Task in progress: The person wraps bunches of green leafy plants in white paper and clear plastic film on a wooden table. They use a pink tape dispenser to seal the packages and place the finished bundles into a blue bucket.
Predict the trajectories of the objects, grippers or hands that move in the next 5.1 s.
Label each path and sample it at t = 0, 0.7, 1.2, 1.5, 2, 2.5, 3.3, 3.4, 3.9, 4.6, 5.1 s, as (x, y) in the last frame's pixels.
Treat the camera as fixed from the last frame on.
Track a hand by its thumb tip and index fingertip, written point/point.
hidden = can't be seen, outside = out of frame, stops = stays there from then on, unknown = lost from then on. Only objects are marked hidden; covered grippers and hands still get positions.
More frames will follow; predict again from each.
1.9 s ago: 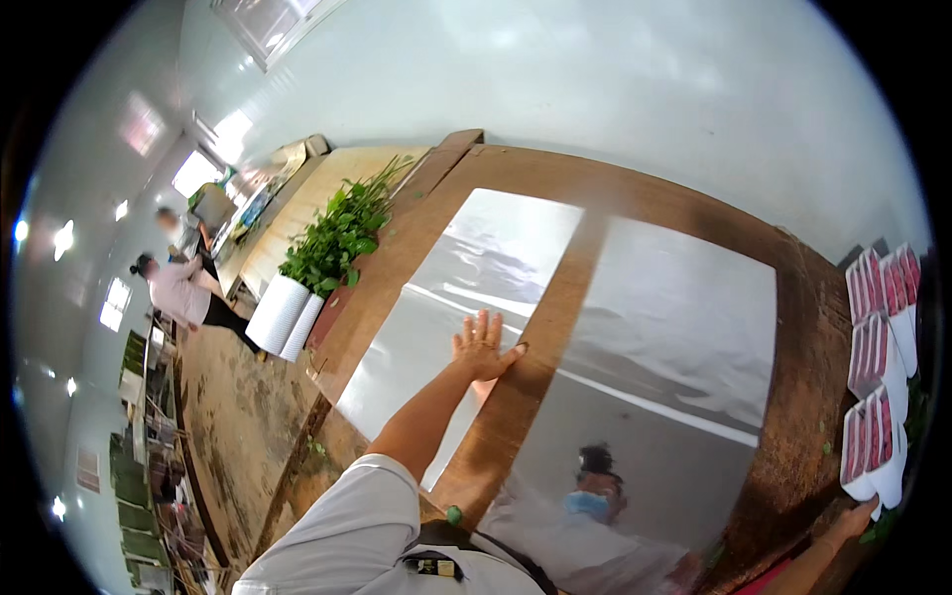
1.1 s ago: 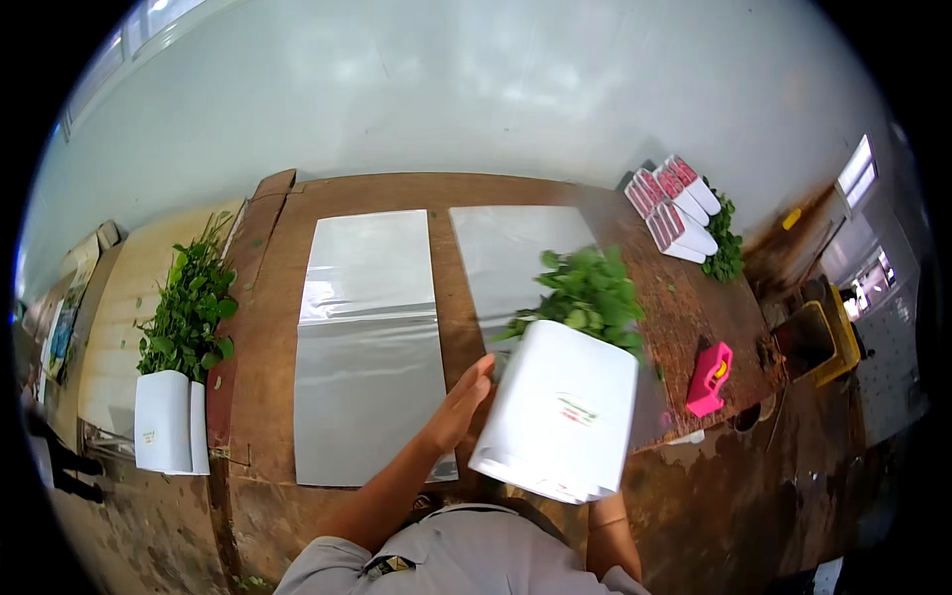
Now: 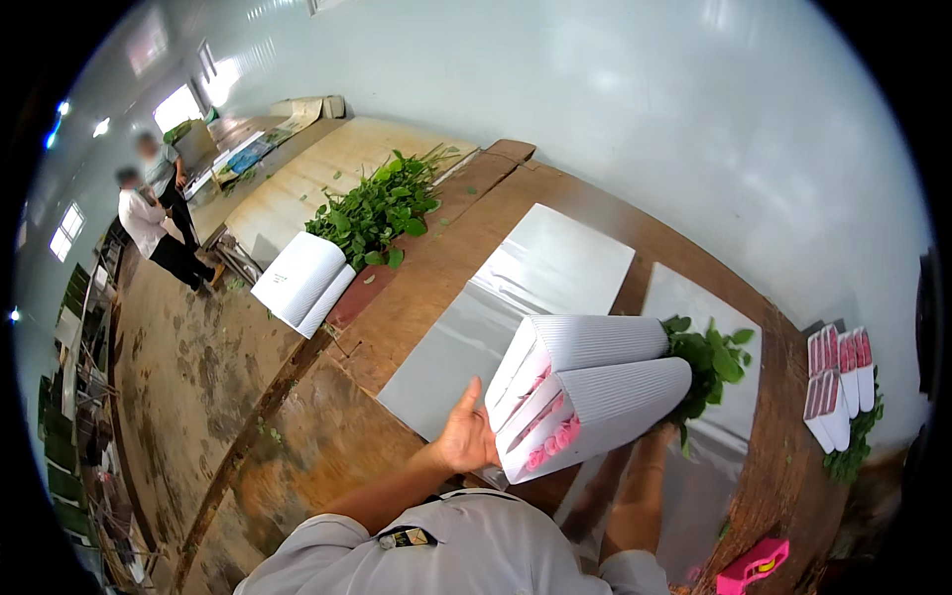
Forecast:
leafy rose bundle in white corrugated paper: (617, 384) (553, 349) (549, 342) (546, 344) (554, 351) (553, 340) stops
pink tape dispenser: (753, 567) (753, 567) (753, 567) (753, 567) (753, 567) (753, 567) (753, 567) (753, 567) (754, 578) (686, 554) (676, 539)
left hand: (483, 378)/(534, 391) (453, 318)/(459, 328) (455, 355)/(453, 334) (454, 355)/(452, 334) (441, 349)/(442, 350) (413, 328)/(408, 314) (440, 375)/(438, 371) (445, 380)/(445, 377) (482, 412)/(476, 404) (488, 419)/(485, 418) (484, 411)/(486, 413)
right hand: (681, 386)/(668, 372) (640, 402)/(634, 410) (644, 397)/(634, 392) (637, 402)/(634, 403) (626, 408)/(623, 419) (733, 587)/(731, 589) (662, 585)/(662, 582) outside (739, 588)/outside (666, 565)/(682, 579) (514, 357)/(522, 353)

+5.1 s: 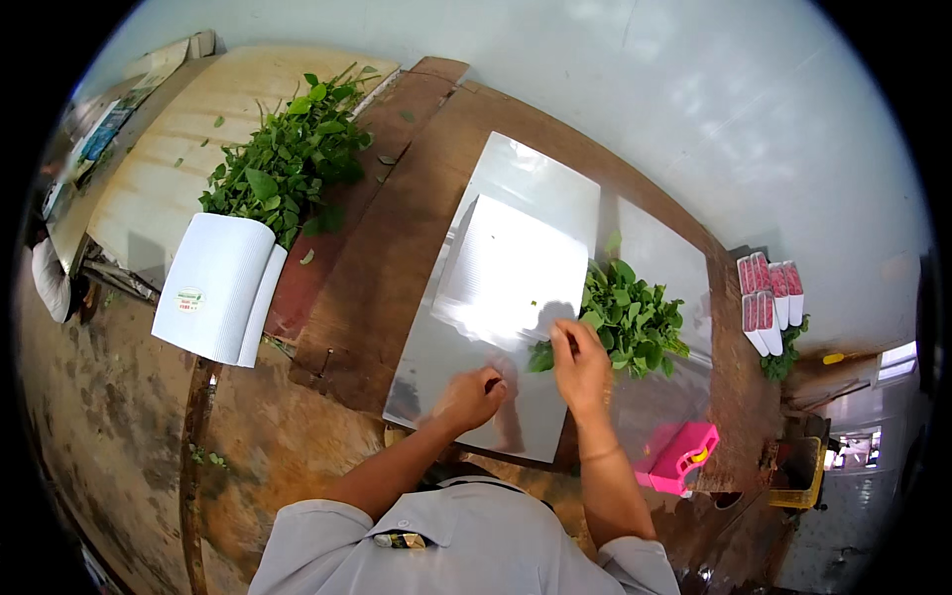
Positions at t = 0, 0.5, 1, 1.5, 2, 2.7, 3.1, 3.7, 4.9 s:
left hand: (502, 386)/(498, 384) (489, 382)/(486, 383) (488, 385)/(487, 386) (485, 364)/(484, 353) (471, 342)/(455, 321) (447, 295)/(449, 295) (454, 294)/(454, 294) (431, 303)/(424, 296) (491, 421)/(487, 414)
right hand: (555, 332)/(559, 324) (532, 304)/(533, 301) (534, 299)/(538, 302) (544, 409)/(540, 398) (641, 324)/(638, 322) (651, 347)/(649, 342) (585, 310)/(615, 280) (492, 310)/(513, 261) (511, 424)/(519, 419)

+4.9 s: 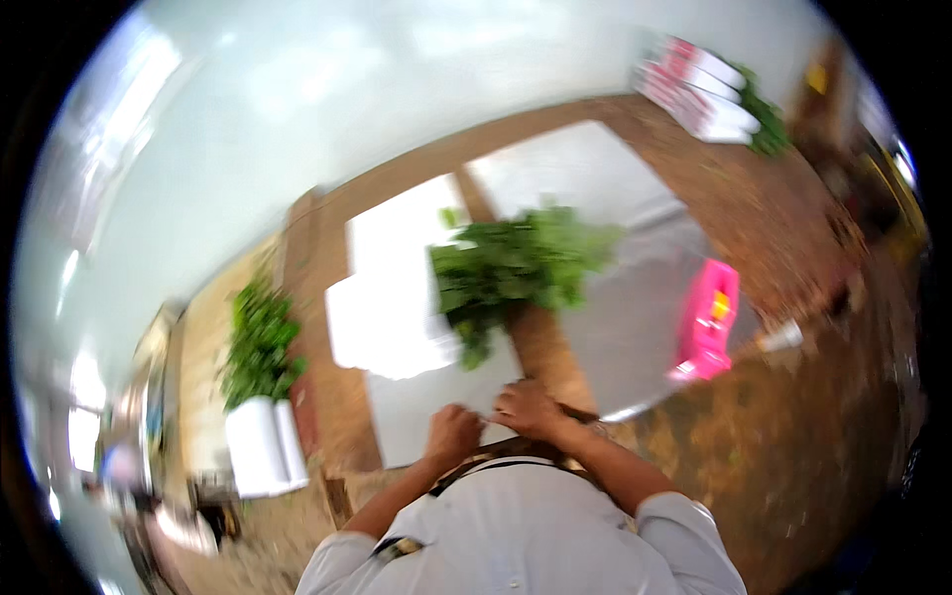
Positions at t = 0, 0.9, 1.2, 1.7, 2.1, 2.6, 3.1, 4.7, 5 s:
leafy rose bundle in white corrugated paper: (443, 295) (443, 295) (443, 295) (443, 295) (442, 290) (442, 303) (449, 295) (429, 298) (425, 300)
pink tape dispenser: (710, 318) (710, 318) (710, 318) (710, 318) (710, 318) (710, 318) (703, 321) (662, 300) (662, 300)
clear plastic film sheet: (424, 335) (422, 335) (425, 346) (424, 364) (408, 322) (400, 317) (408, 315) (403, 303) (408, 305)
left hand: (483, 426)/(476, 423) (496, 431)/(485, 425) (492, 421)/(483, 419) (382, 428)/(381, 424) (434, 336)/(408, 301) (361, 315)/(361, 315) (363, 301)/(358, 301) (380, 297)/(375, 298) (382, 299)/(379, 297)
right hand: (495, 419)/(505, 409) (505, 416)/(513, 408) (497, 419)/(500, 407) (500, 374)/(503, 372) (464, 270)/(474, 268) (468, 274)/(478, 266) (693, 353)/(726, 350) (394, 300)/(415, 294) (429, 284)/(452, 270)

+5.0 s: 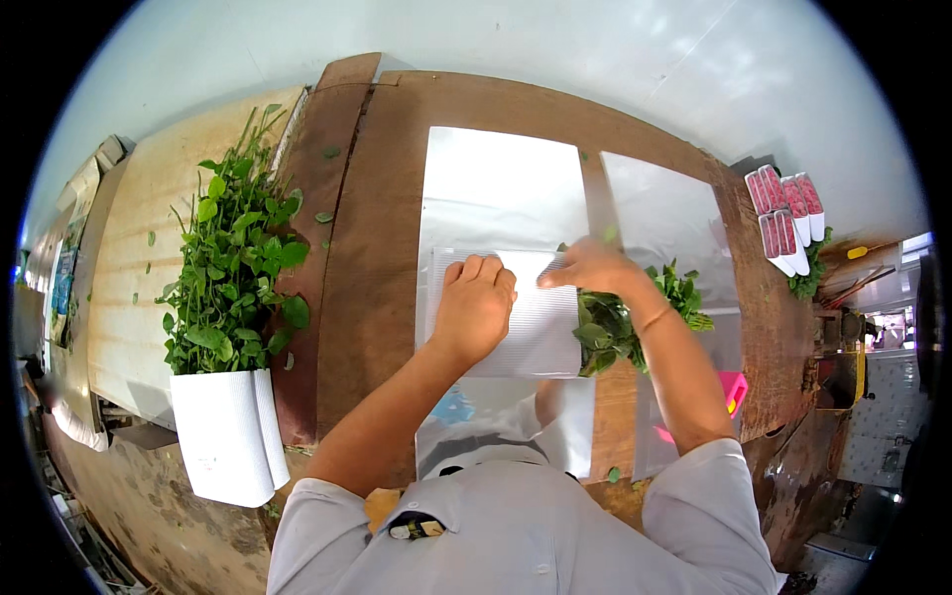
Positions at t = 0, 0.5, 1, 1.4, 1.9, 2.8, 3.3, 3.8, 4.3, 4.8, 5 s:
leafy rose bundle in white corrugated paper: (550, 312) (556, 311) (556, 311) (556, 311) (556, 311) (555, 312) (554, 290) (563, 303) (556, 300) (559, 307) (563, 306)
clear plastic film sheet: (513, 297) (501, 307) (508, 290) (506, 267) (520, 307) (496, 310) (511, 290) (515, 309) (511, 300) stops
left hand: (511, 294)/(509, 291) (410, 394)/(413, 385) (444, 211)/(441, 233) (489, 94)/(490, 97) (494, 308)/(494, 214) (530, 349)/(565, 309) (506, 347)/(521, 315) (500, 351)/(517, 317) (494, 347)/(511, 315) (512, 358)/(528, 326) (512, 356)/(527, 325)
right hand: (551, 288)/(575, 281) (396, 380)/(395, 348) (399, 363)/(414, 340) (503, 315)/(500, 294) (553, 275)/(559, 276) (563, 364)/(559, 357) (520, 382)/(515, 366) (728, 435)/(720, 432) (690, 453)/(680, 454) (548, 367)/(545, 385) (541, 360)/(537, 363)

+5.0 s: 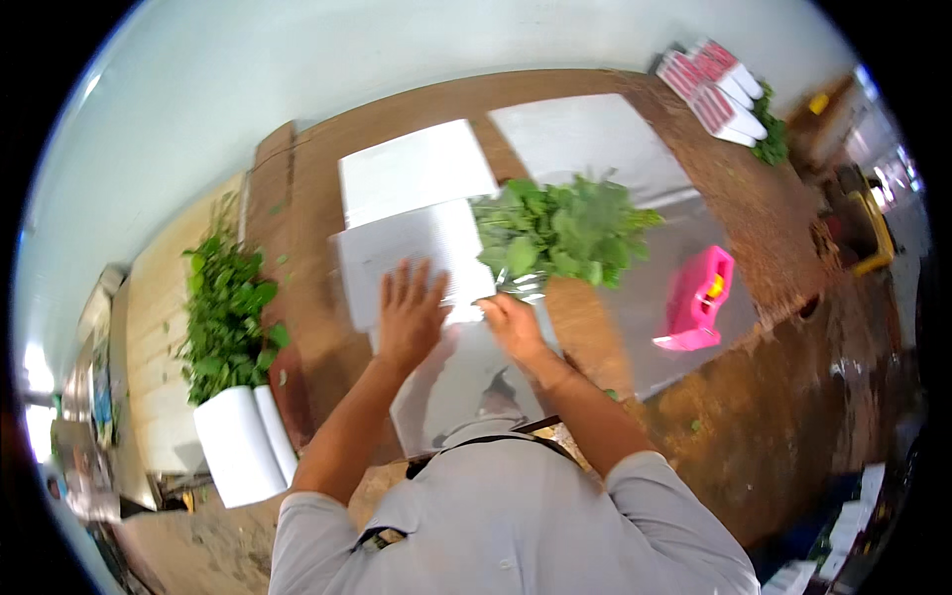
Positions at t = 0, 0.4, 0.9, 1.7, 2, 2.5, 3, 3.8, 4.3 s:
left hand: (444, 309)/(442, 276) (420, 325)/(425, 284) (546, 357)/(551, 334) (615, 341)/(605, 347) (401, 231)/(400, 226) (376, 340)/(376, 341) (354, 333)/(359, 344) (683, 340)/(670, 339) (628, 317)/(619, 318)
right hand: (479, 306)/(483, 312) (563, 348)/(564, 350) (715, 321)/(703, 330) (602, 429)/(602, 437) (443, 372)/(449, 382) (426, 378)/(432, 397) (464, 322)/(482, 338) (655, 425)/(646, 438) (604, 423)/(600, 433)

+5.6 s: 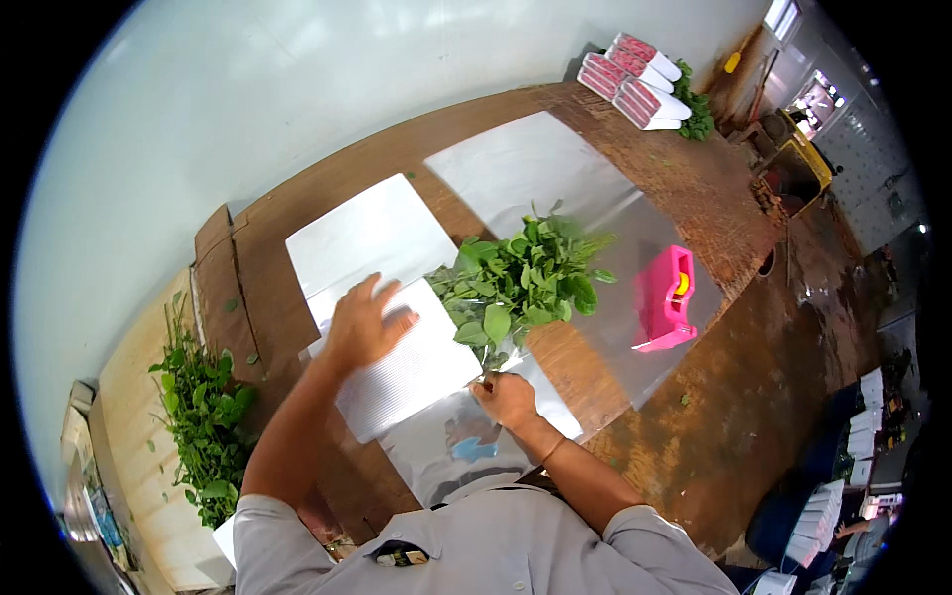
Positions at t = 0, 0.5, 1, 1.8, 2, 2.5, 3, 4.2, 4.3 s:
leafy rose bundle in white corrugated paper: (443, 330) (475, 351) (381, 434) (306, 483) stops
clear plastic film sheet: (409, 357) (443, 382) (401, 475) (331, 519) stops
pink rose bundle in white corrugated paper: (649, 64) (649, 64) (649, 64) (649, 64) (649, 64) (649, 64) (649, 64) (668, 36) (678, 43)
left hand: (411, 320)/(390, 284) (437, 385)/(427, 325) (391, 525)/(327, 483) (347, 504)/(322, 492) (487, 438)/(473, 426) (588, 393)/(576, 389) (584, 396)/(574, 394) (606, 372)/(596, 375) (606, 372)/(600, 375)
right hand: (472, 385)/(485, 391) (480, 403)/(473, 388) (456, 432)/(442, 437) (434, 447)/(419, 434) (558, 307)/(549, 287) (691, 162)/(687, 166) (660, 87)/(654, 94) (700, 65)/(693, 62) (707, 69)/(694, 62)

